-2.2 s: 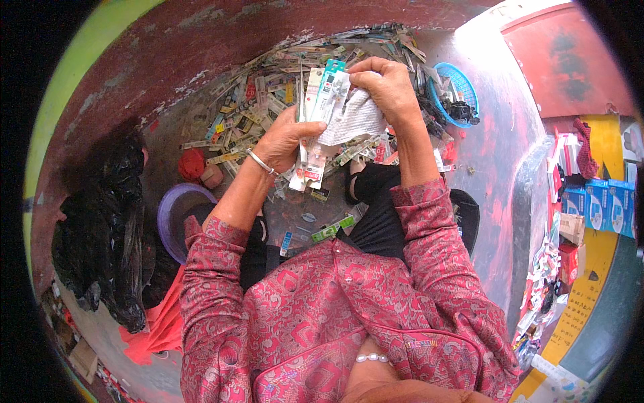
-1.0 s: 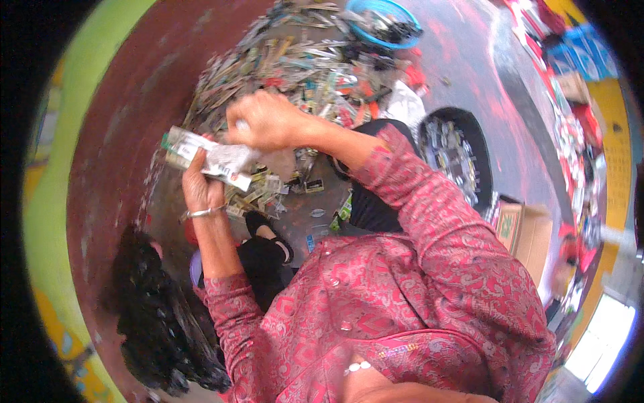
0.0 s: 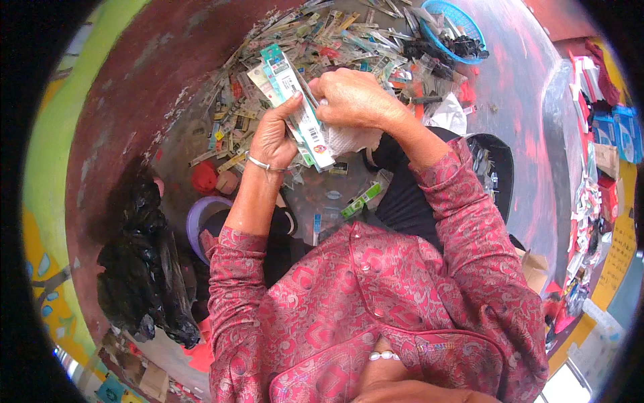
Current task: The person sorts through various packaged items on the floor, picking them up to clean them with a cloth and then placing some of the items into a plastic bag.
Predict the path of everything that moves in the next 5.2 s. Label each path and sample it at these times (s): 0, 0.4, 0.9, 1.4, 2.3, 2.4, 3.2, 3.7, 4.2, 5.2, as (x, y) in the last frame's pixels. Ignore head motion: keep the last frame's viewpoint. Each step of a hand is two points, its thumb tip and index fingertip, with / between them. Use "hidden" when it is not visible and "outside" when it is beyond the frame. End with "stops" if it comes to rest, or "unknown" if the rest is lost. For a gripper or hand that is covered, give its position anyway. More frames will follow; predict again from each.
bundle of pen refill packets: (295, 109) (284, 113) (250, 104) (252, 102) (266, 102) (269, 107) (263, 112) (300, 124) (306, 129) (274, 124)
white cloth: (352, 138) (350, 137) (274, 102) (299, 114) (345, 138) (346, 141) (325, 101) (355, 34) (350, 60) hidden
left hand: (300, 95)/(310, 86) (287, 94)/(292, 86) (263, 90)/(267, 87) (244, 85)/(248, 84) (257, 80)/(267, 74) (268, 87)/(276, 79) (267, 91)/(275, 85) (316, 120)/(319, 112) (319, 141)/(325, 129) (259, 87)/(287, 88)
right hand: (327, 107)/(326, 100) (335, 125)/(332, 117) (281, 134)/(286, 126) (290, 122)/(303, 97) (325, 114)/(320, 110) (323, 115)/(323, 111) (315, 63)/(319, 65) (343, 7)/(346, 5) (319, 33)/(317, 29) (319, 64)/(316, 55)

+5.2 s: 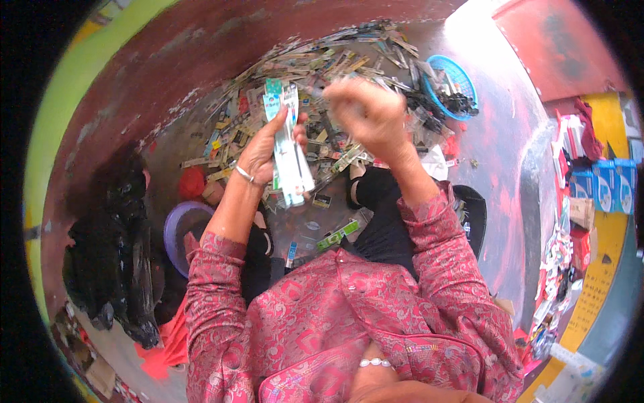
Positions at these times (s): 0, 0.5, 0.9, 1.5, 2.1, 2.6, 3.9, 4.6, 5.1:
bundle of pen refill packets: (288, 143) (279, 131) (280, 134) (311, 150) (304, 145) (304, 145) (313, 145) (310, 141) (309, 140)
white cloth: hidden hidden (355, 178) (361, 81) (349, 109) (339, 137) (349, 130) (383, 116) (356, 135)
left hand: (284, 105)/(306, 114) (287, 119)/(293, 117) (289, 117)/(294, 115) (325, 146)/(329, 124) (315, 142)/(318, 141) (322, 144)/(322, 143) (325, 155)/(332, 133) (323, 153)/(331, 131) (326, 147)/(332, 143)
right hand: (345, 100)/(346, 91) (306, 178)/(300, 170) (332, 153)/(318, 140) (361, 50)/(366, 52) (332, 74)/(342, 89) (312, 112)/(331, 97) (330, 108)/(317, 94) (384, 69)/(384, 73) (333, 103)/(338, 104)

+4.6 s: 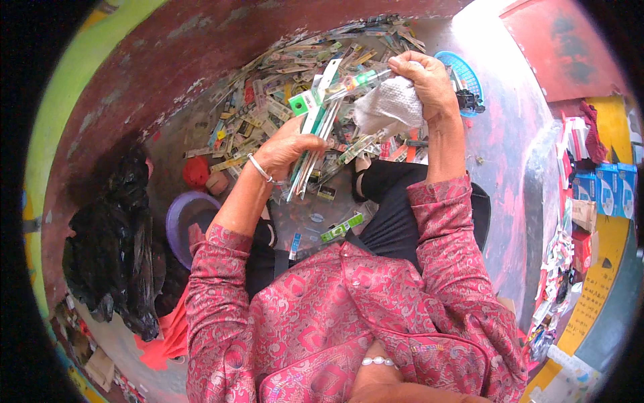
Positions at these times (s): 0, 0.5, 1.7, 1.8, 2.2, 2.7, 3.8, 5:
bundle of pen refill packets: (315, 131) (314, 129) (306, 130) (298, 132) (310, 127) (307, 130) (302, 120) (310, 163)
white cloth: (388, 107) (362, 126) (387, 96) (391, 96) (356, 114) (372, 85) (395, 73) (345, 127)
left hand: (328, 142)/(336, 121) (332, 136)/(338, 133) (324, 138)/(318, 127) (316, 130)/(314, 129) (326, 117)/(330, 112) (316, 123)/(331, 113) (311, 105)/(322, 100) (315, 149)/(334, 138)
right hand: (390, 60)/(391, 65) (339, 93)/(344, 95) (383, 52)/(382, 56) (400, 48)/(398, 50) (349, 75)/(348, 70) (381, 44)/(380, 46) (408, 34)/(409, 44) (302, 85)/(303, 80)

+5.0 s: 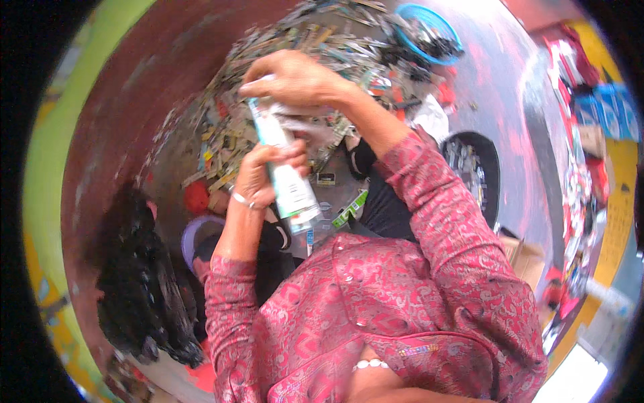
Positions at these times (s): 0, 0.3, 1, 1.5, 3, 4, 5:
bundle of pen refill packets: (283, 166) (255, 161) (230, 153) (270, 86) (481, 152) (409, 116) (392, 122)
white cloth: (302, 121) (264, 121) (305, 77) hidden (318, 96) stops
clear plastic bag: hidden (418, 126) (418, 126) (418, 126) (426, 140) (420, 113) (411, 121)
left hand: (282, 152)/(301, 133) (260, 145)/(272, 130) (221, 128)/(229, 123) (268, 64)/(274, 67) (412, 134)/(419, 136) (399, 112)/(409, 104) (382, 102)/(400, 94)
right hand: (250, 93)/(252, 85) (238, 85)/(242, 75) (304, 76)/(301, 64) (289, 77)/(282, 81) (469, 145)/(468, 149) (404, 117)/(407, 115) (392, 138)/(401, 137)

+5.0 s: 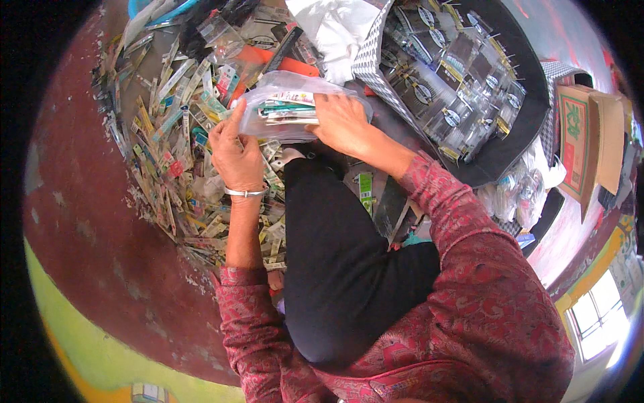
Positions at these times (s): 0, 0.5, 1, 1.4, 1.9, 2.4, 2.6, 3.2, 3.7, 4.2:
bundle of pen refill packets: (290, 109) (288, 120) (290, 116) (299, 120) (240, 157) (182, 215) (149, 241) (181, 342) (220, 364) (215, 337)
clear plastic bag: (297, 104) (287, 103) (294, 99) (295, 113) (251, 136) (182, 170) (144, 182) (148, 275) (193, 318) (194, 288)
left hand: (242, 137)/(238, 101) (245, 143)/(241, 113) (246, 136)/(245, 104) (245, 151)/(244, 141) (175, 207)/(173, 180) (134, 226)/(133, 222) (95, 252)/(86, 247) (143, 370)/(135, 362) (193, 376)/(188, 372) (190, 353)/(184, 345)
right hand: (313, 125)/(322, 104) (322, 118)/(328, 108) (321, 127)/(329, 114) (354, 131)/(354, 125) (364, 141)/(363, 130) (141, 167)/(154, 150) (106, 208)/(112, 186) (92, 347)/(84, 335) (158, 374)/(161, 378) (165, 336)/(162, 332)

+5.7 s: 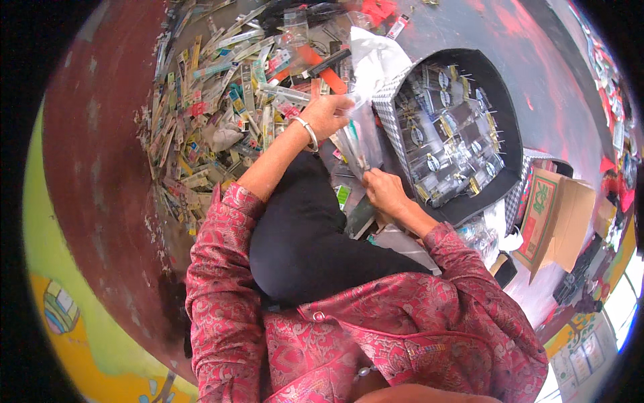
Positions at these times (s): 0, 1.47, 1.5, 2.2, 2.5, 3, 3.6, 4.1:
clear plastic bag: (358, 136) (361, 108) (361, 108) (361, 108) (361, 108) (361, 108) hidden hidden
red 0.5 pen refill packet: hidden (295, 116) (295, 116) (157, 240) (147, 241) (164, 240) (166, 249) (142, 246)
left hand: (342, 119)/(351, 103) (210, 256)/(215, 247) (211, 255)/(216, 247) (193, 261)/(189, 234) (173, 274)/(178, 261) (166, 285)/(174, 255) (171, 294)/(183, 269) (150, 280)/(148, 258)
right hand: (371, 186)/(368, 183) (300, 116)/(306, 111) (299, 118)/(305, 112) (171, 277)/(165, 260) (160, 283)/(155, 267) (135, 251)/(147, 237) (137, 247)/(147, 245) (117, 225)/(126, 225)

